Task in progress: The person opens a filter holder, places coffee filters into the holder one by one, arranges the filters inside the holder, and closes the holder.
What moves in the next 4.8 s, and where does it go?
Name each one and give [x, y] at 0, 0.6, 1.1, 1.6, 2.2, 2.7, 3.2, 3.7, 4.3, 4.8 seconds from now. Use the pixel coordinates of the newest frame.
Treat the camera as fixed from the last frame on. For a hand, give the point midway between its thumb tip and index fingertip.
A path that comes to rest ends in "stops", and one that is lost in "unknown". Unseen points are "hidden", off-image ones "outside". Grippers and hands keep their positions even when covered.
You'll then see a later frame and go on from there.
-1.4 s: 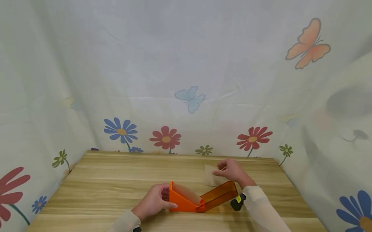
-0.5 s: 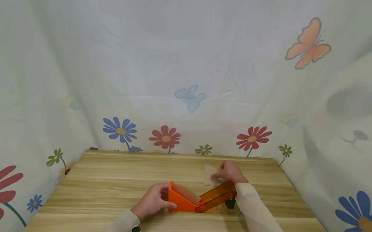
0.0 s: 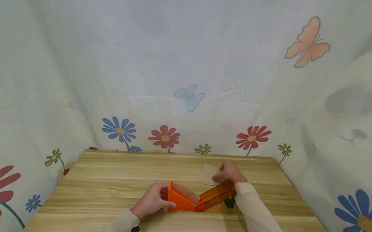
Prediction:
brown paper coffee filter: [212, 174] [212, 174] [211, 173] [212, 172] [212, 172] [211, 172] [211, 172] [210, 170] [203, 170] [200, 173]
right hand: [219, 172] [218, 171] [218, 171] [216, 170] [219, 172] [217, 172] [216, 171] [218, 171] [214, 171] [206, 173]

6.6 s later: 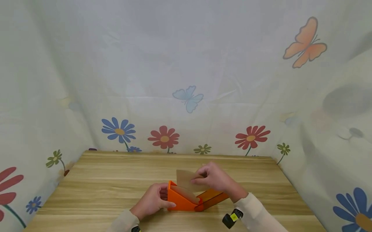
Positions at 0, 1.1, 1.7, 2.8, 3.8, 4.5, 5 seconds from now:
brown paper coffee filter: [188, 181] [184, 186] [183, 187] [184, 195] [185, 194] hidden hidden
right hand: [196, 182] [190, 188] [191, 191] [192, 199] [190, 191] [203, 172] [212, 167]

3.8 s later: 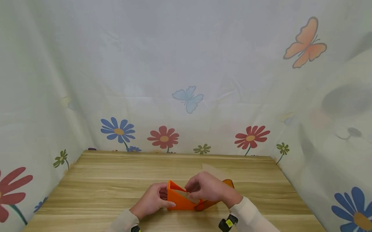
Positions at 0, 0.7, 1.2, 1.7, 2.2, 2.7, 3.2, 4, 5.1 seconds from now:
right hand: [189, 192] [203, 173] [211, 168] [216, 166] [214, 168] [214, 168] [214, 170] [214, 171] [217, 174]

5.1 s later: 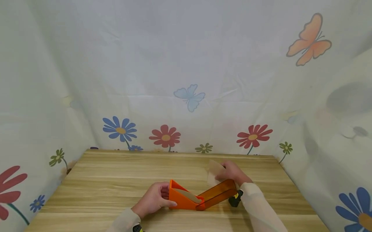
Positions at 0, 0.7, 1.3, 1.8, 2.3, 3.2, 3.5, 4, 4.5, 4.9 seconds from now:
brown paper coffee filter: [216, 173] [217, 172] [216, 172] [209, 172] [200, 175] [191, 183] [189, 185] [187, 185] [183, 186] [183, 190]
right hand: [219, 174] [222, 172] [220, 171] [215, 172] [205, 175] [194, 183] [194, 186] [191, 187] [192, 192] [191, 193]

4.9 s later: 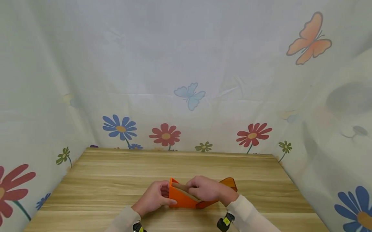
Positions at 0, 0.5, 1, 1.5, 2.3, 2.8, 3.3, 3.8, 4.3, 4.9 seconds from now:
right hand: [190, 191] [190, 198] [189, 195] [191, 190] [191, 193] [209, 177] [226, 180] stops

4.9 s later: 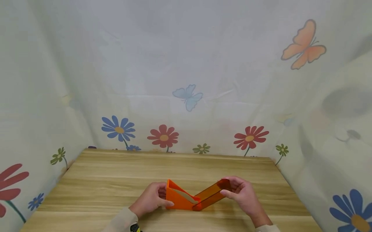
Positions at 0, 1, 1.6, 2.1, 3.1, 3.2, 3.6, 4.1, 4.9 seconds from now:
right hand: [223, 182] [211, 178] [200, 176] [192, 176] [176, 180] [174, 180] [172, 182] stops

